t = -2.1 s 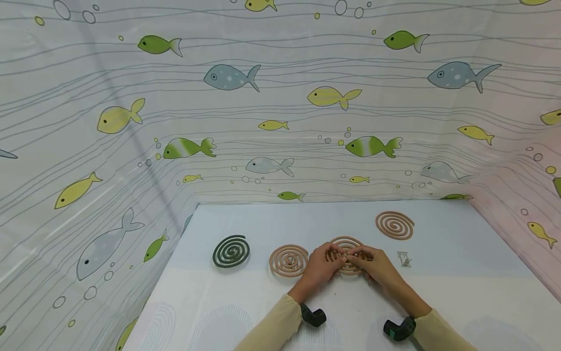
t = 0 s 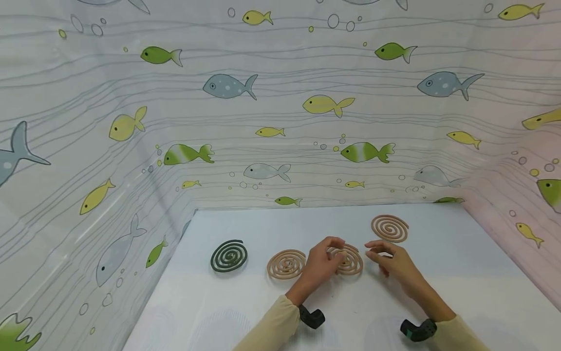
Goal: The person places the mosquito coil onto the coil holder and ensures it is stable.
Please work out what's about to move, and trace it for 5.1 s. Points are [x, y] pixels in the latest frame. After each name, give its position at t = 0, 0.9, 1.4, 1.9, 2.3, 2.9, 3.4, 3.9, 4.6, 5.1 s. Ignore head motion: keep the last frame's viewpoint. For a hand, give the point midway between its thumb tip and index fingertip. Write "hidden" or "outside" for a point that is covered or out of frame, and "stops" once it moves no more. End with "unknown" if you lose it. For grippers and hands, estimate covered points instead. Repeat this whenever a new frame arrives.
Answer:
left hand: [342, 249] [366, 239] [372, 234] [375, 233] [376, 234] [369, 232] [371, 229] [372, 226] stops
right hand: [362, 250] [389, 237] [398, 230] [400, 227] [401, 225] [398, 226] [402, 227] [403, 225] stops

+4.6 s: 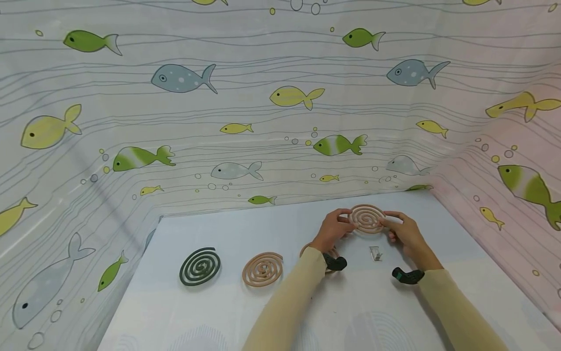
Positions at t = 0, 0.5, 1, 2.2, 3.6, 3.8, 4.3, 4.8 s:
tan spiral mosquito coil: [367, 218] [367, 219] [366, 221] [373, 231] [377, 248] stops
left hand: [350, 220] [351, 221] [352, 222] [364, 236] [373, 257] stops
right hand: [379, 216] [378, 215] [374, 219] [382, 232] [382, 247] stops

